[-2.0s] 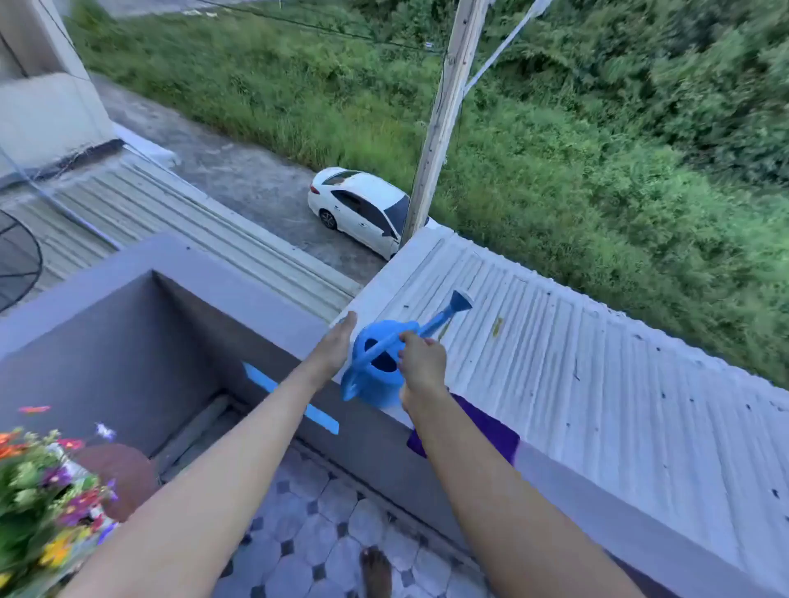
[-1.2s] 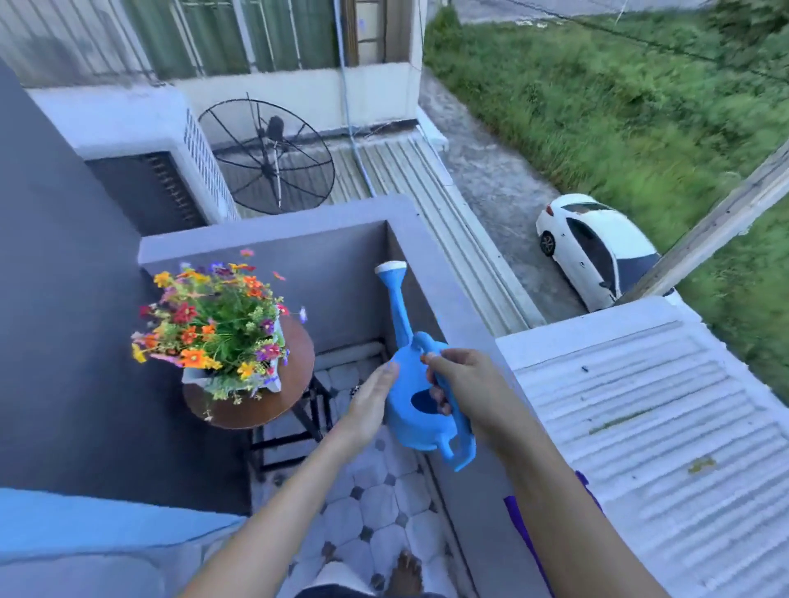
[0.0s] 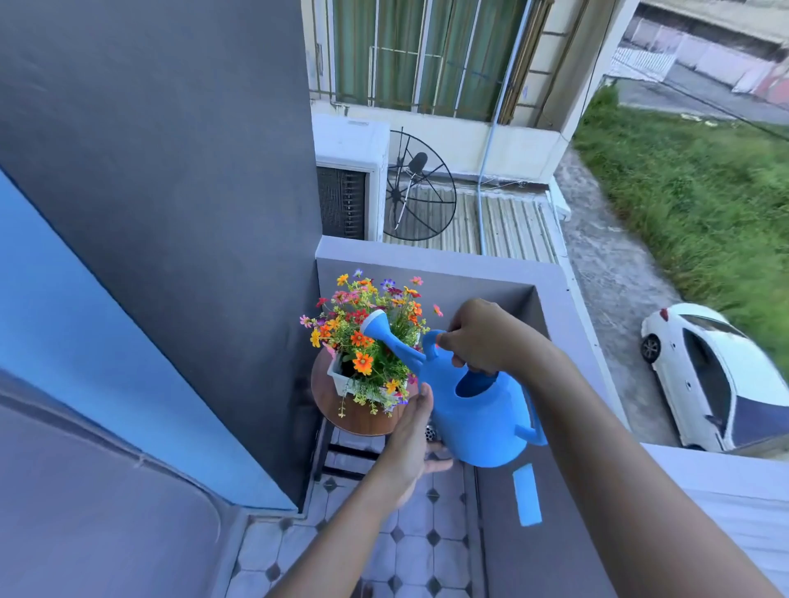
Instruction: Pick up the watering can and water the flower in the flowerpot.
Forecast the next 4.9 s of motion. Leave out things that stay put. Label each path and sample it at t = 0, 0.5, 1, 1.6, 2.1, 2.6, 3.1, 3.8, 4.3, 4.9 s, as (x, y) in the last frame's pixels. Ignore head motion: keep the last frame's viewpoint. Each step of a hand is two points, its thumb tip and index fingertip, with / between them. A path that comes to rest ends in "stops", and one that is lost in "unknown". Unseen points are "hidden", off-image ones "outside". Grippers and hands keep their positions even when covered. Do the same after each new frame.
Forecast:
blue watering can: (473, 407) (461, 394) (480, 383) (450, 375) (478, 392) (509, 416) (523, 421) (469, 363) (497, 404) (627, 466)
left hand: (428, 387)/(436, 380) (414, 362)/(427, 366) (430, 341)/(451, 361) (402, 340)/(416, 348) (427, 357)/(443, 363) (457, 396)/(460, 386) (464, 388)/(476, 389) (422, 342)/(430, 344) (468, 352)/(472, 367) (626, 443)/(627, 448)
right hand: (448, 340)/(460, 359) (444, 322)/(457, 340) (472, 302)/(477, 316) (440, 298)/(444, 305) (466, 311)/(475, 322) (475, 338)/(499, 357) (500, 335)/(513, 350) (453, 295)/(467, 304) (516, 340)/(518, 366) (704, 463)/(679, 456)

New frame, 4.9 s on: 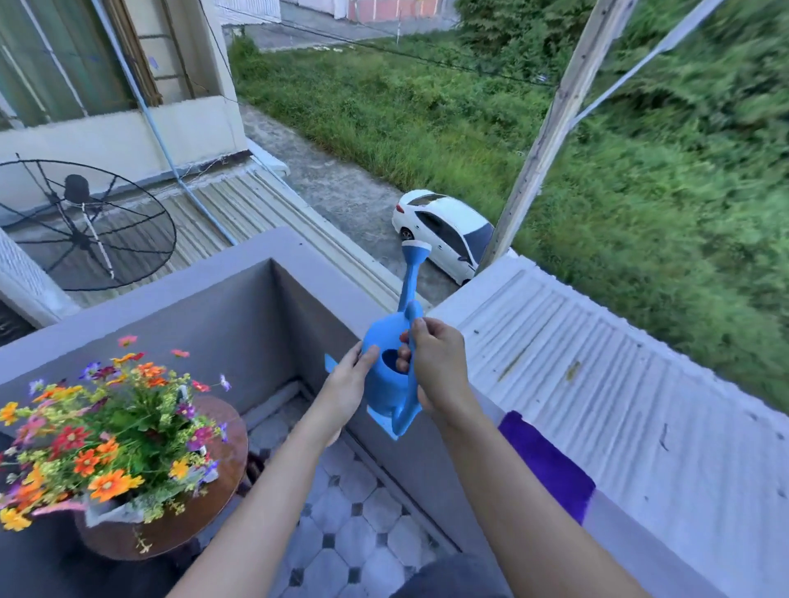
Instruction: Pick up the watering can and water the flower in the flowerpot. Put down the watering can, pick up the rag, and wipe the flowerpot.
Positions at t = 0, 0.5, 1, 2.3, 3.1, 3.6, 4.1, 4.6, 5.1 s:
blue watering can: (393, 363) (454, 360) (448, 366) (454, 372) stops
purple rag: (550, 466) (550, 466) (550, 466) (550, 466) (523, 449) (376, 460) (287, 439) (275, 423) (256, 403)
white flowerpot with colorful flowers: (117, 446) (117, 446) (117, 446) (117, 446) (117, 446) (117, 446) (117, 446) (116, 458) (97, 466)
left hand: (382, 348)/(389, 347) (447, 344)/(458, 348) (443, 346)/(445, 345) (560, 384)/(558, 386) (512, 434)/(505, 417) (284, 482)/(288, 476) (210, 452)/(219, 457) (214, 473)/(227, 450) (185, 473)/(197, 462)
right hand: (424, 323)/(409, 332) (486, 331)/(466, 335) (476, 342)/(465, 339) (569, 445)/(559, 438) (515, 459)/(521, 460) (368, 435)/(399, 448) (291, 424)/(317, 433) (276, 416)/(299, 423) (254, 415)/(277, 417)

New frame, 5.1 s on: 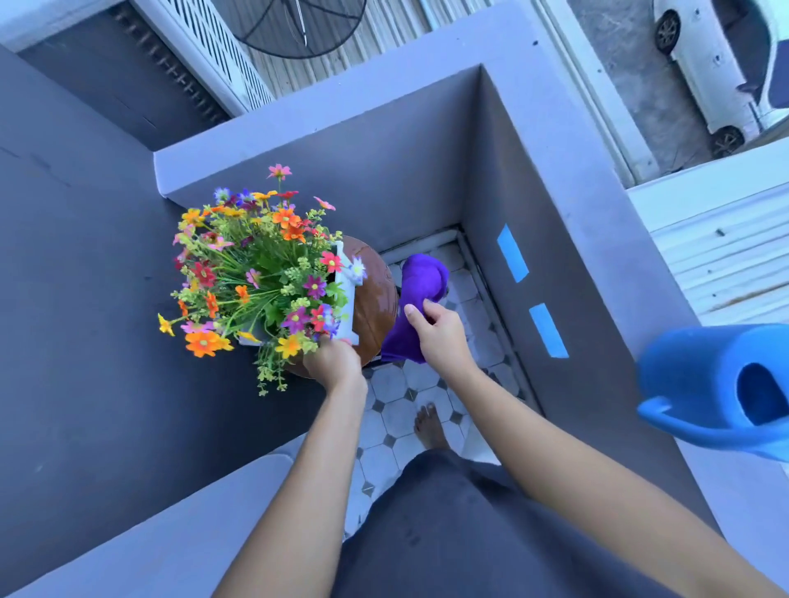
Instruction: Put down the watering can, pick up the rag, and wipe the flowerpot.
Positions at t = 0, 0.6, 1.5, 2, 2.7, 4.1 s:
purple rag: (414, 302) (376, 254) (326, 284) (314, 281) (392, 271) (335, 314)
white flowerpot with colorful flowers: (269, 284) (212, 296) (5, 317) (18, 331) (40, 374) (27, 371)
left hand: (331, 342)/(343, 339) (291, 324)/(298, 324) (256, 310)/(255, 317) (255, 313)/(259, 322) (274, 325)/(270, 337) (265, 316)/(258, 329)
right hand: (409, 308)/(434, 326) (351, 290)/(364, 272) (326, 338)/(316, 328) (305, 323)/(298, 311) (362, 302)/(367, 285) (330, 373)/(321, 363)

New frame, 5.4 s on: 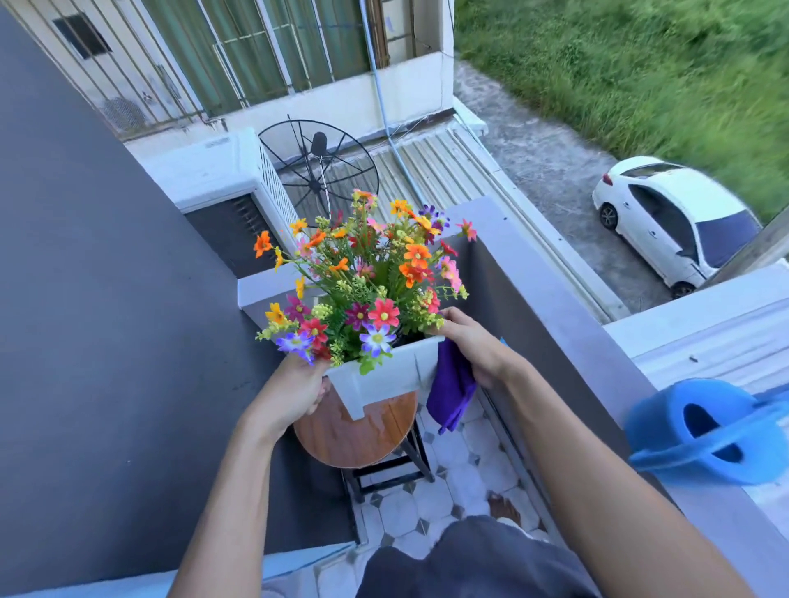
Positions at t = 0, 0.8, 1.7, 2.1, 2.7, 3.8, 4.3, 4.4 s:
purple rag: (451, 385) (406, 387) (413, 350) (434, 328) (407, 322) (417, 308) (424, 320) (422, 312)
white flowerpot with colorful flowers: (367, 311) (351, 297) (340, 268) (348, 274) (327, 260) (343, 248) stops
left hand: (323, 363)/(321, 368) (366, 345)/(384, 387) (354, 335)/(366, 339) (367, 342)/(378, 346) (345, 327)/(351, 330) (359, 313)/(361, 319) (360, 311)/(374, 317) (362, 310)/(376, 316)
right hand: (420, 329)/(427, 328) (401, 333)/(417, 336) (405, 352)/(411, 342) (439, 293)/(439, 286) (395, 357)/(401, 345) (409, 351)/(404, 335) (409, 337)/(408, 324) (408, 330)/(406, 317)

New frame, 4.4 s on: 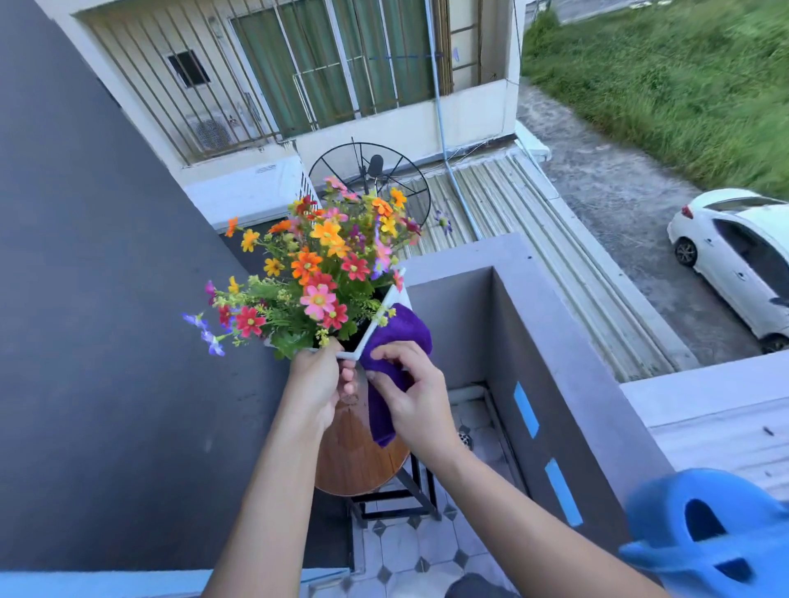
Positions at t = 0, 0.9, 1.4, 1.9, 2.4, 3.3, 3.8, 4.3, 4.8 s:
purple rag: (392, 358) (383, 326) (412, 344) (410, 306) (429, 310) (448, 358) (425, 370) (391, 389) (385, 392)
white flowerpot with colorful flowers: (320, 289) (303, 279) (322, 280) (325, 283) (332, 294) (364, 301) (356, 301) (345, 300) (339, 294)
left hand: (338, 348)/(347, 357) (331, 341)/(332, 343) (334, 344)/(328, 349) (336, 344)/(331, 348) (331, 357)/(320, 361) (319, 336)/(311, 352) (295, 323)/(306, 342) (364, 339)/(368, 354) (348, 355)/(359, 357)
right hand: (377, 374)/(373, 362) (380, 364)/(370, 349) (410, 322)/(413, 306) (400, 292)/(403, 282) (431, 263)/(430, 270) (417, 317)/(428, 310) (410, 319)/(420, 313) (392, 331)/(397, 328) (387, 330)/(396, 324)

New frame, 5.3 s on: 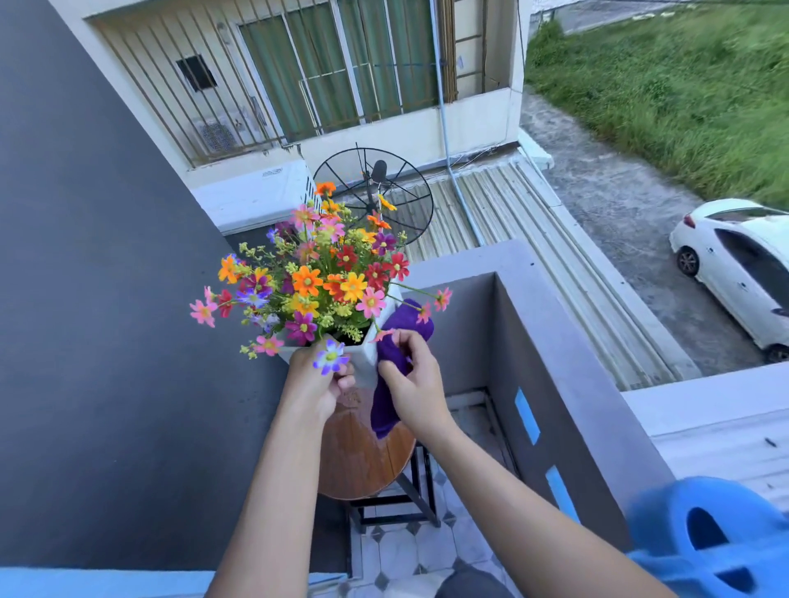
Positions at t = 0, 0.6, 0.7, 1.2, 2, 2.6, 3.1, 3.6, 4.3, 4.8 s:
purple rag: (396, 360) (393, 365) (392, 360) (416, 352) (398, 346) (397, 390) (438, 341) (446, 392) (410, 408) (394, 404)
white flowerpot with colorful flowers: (320, 293) (316, 291) (310, 297) (319, 309) (314, 308) (310, 306) (335, 317) (343, 332) (339, 323) (329, 316)
left hand: (334, 352)/(332, 351) (327, 349)/(330, 354) (322, 349)/(330, 354) (325, 365)/(326, 369) (323, 358)/(330, 367) (316, 353)/(321, 360) (320, 358)/(318, 367) (309, 345)/(311, 355) (364, 363)/(373, 369) (356, 362)/(362, 370)
right hand: (388, 367)/(390, 354) (381, 359)/(378, 343) (382, 353)/(379, 335) (425, 323)/(416, 314) (384, 345)/(386, 330) (395, 375)/(392, 361) (426, 300)/(422, 294) (403, 346)/(404, 348) (388, 355)/(399, 357) (378, 353)/(391, 357)

